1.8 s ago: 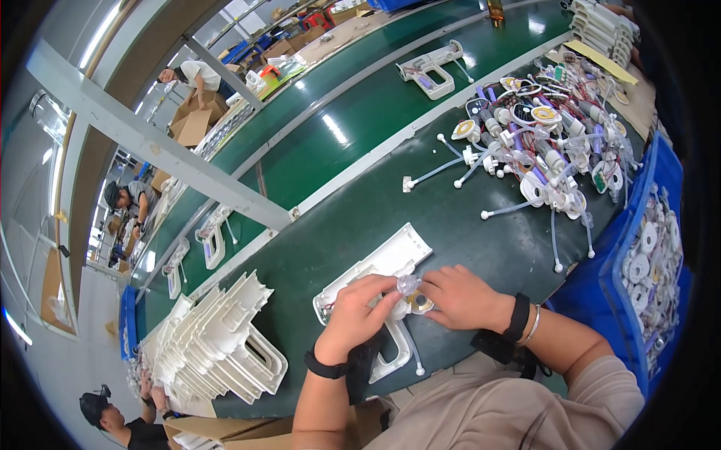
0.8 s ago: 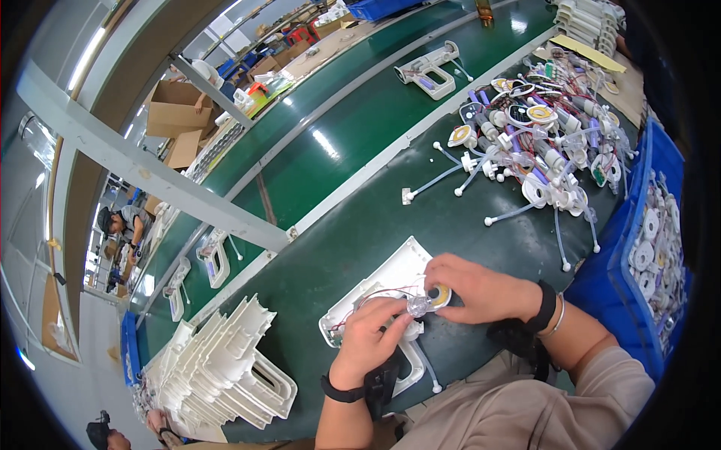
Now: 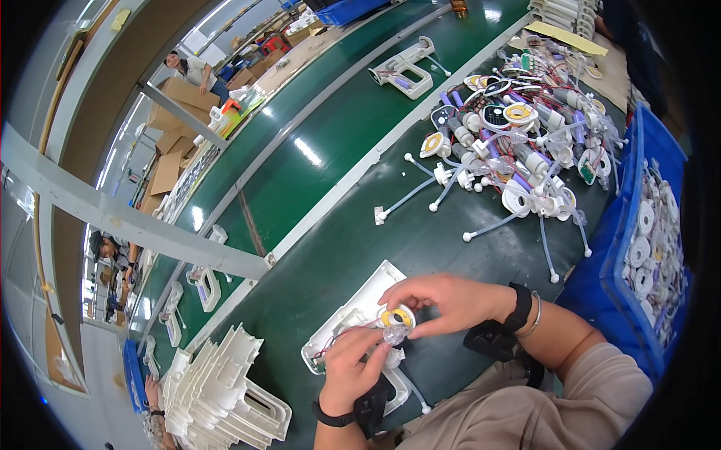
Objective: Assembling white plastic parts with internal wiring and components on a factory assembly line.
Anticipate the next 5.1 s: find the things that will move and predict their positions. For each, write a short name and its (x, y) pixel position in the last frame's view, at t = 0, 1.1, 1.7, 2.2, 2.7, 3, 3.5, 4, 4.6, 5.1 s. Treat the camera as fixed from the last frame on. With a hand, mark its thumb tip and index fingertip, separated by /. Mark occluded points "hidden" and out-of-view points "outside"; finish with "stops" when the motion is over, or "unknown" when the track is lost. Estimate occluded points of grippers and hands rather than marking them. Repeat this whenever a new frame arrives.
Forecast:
white plastic toy gun half shell: (357, 324) (357, 324) (357, 324) (357, 324) (357, 324) (377, 323) (379, 328) (363, 325) (365, 341) (369, 347)
wired motor assembly with nozzle, battery and tube: (390, 331) (388, 330) (371, 325) (367, 314) (379, 308) (387, 294) (391, 305) (379, 309) (370, 325) (385, 308)
left hand: (388, 344)/(384, 333) (385, 342)/(380, 332) (371, 328)/(364, 317) (363, 321)/(356, 309) (342, 343)/(313, 313) (363, 344)/(333, 306) (371, 354)/(338, 320) (365, 353)/(331, 319) (375, 353)/(344, 320) (389, 327)/(383, 307)
right hand: (414, 334)/(387, 307) (410, 341)/(383, 303) (371, 324)/(357, 293) (364, 316)/(363, 288) (393, 275)/(398, 254) (407, 255)/(416, 239) (414, 271)/(425, 253) (410, 274)/(420, 258) (404, 324)/(401, 307) (410, 293)/(396, 287)

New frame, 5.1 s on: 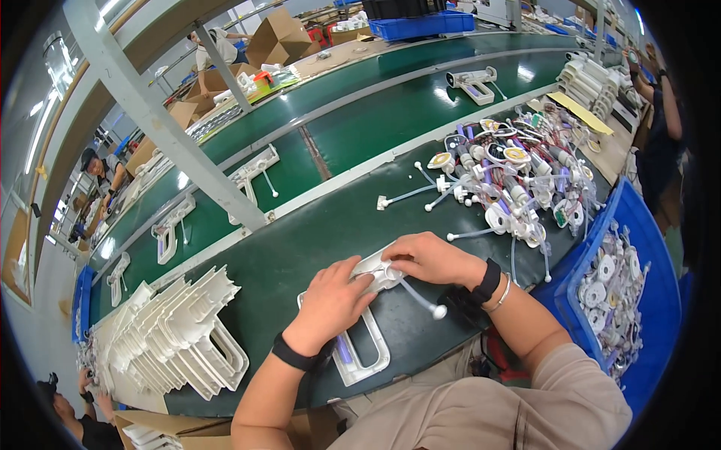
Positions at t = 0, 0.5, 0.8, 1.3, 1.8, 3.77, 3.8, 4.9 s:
white plastic toy gun half shell: (354, 304) (371, 296) (370, 291) (380, 285) (385, 290) (352, 297) (346, 297) (368, 289)
left hand: (370, 296)/(369, 277) (377, 292)/(371, 284) (374, 290)/(372, 279) (372, 291)/(374, 286) (376, 287)/(379, 279) (331, 273)/(329, 256) (326, 284)/(321, 265) (347, 286)/(342, 286)
right hand: (397, 269)/(386, 261) (402, 277)/(389, 271) (405, 281)/(389, 277) (404, 274)/(388, 269) (404, 274)/(388, 267) (396, 282)/(382, 272) (388, 282)/(375, 271) (371, 289)/(356, 280)

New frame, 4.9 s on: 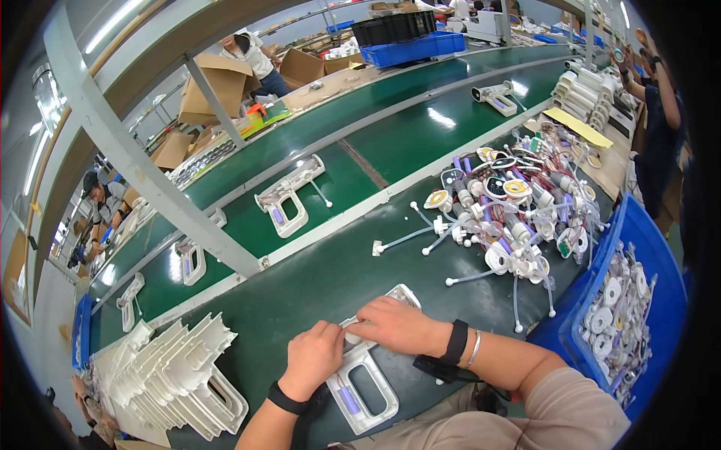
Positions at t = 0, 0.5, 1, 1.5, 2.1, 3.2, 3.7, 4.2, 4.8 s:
white plastic toy gun half shell: (360, 349) (360, 350) (356, 352) (357, 353) (358, 362) (315, 296) (401, 128) (413, 127) (413, 127)
wired motor assembly with nozzle, battery and tube: (356, 333) (356, 333) (357, 334) (354, 338) (353, 345) (322, 286) (407, 122) (415, 120) (415, 120)
left hand: (343, 335)/(339, 334) (347, 335)/(347, 332) (345, 332)/(348, 329) (340, 357)/(343, 335) (336, 366)/(335, 345) (319, 368)/(276, 332) (409, 148)/(389, 152) (402, 188)/(389, 169) (217, 377)/(179, 339)
right hand: (368, 338)/(351, 329) (373, 337)/(357, 327) (369, 334)/(357, 323) (370, 330)/(360, 319) (372, 340)/(362, 328) (373, 346)/(366, 336) (377, 336)/(375, 332) (381, 324)/(378, 316) (378, 324)/(377, 315)

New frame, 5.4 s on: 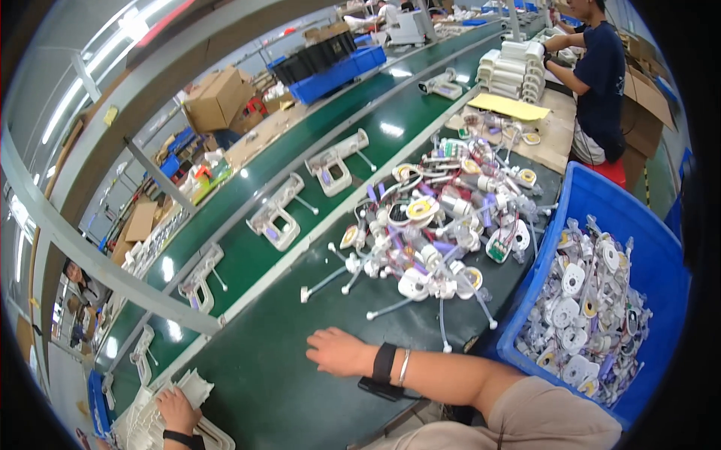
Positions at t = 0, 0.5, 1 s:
white plastic toy gun half shell: (189, 414) (271, 391) (285, 370)
left hand: (199, 411)/(174, 388) (275, 397)/(257, 364) (291, 389)/(284, 356)
right hand: (324, 372)/(315, 359) (323, 220)/(332, 204) (371, 293)/(354, 286)

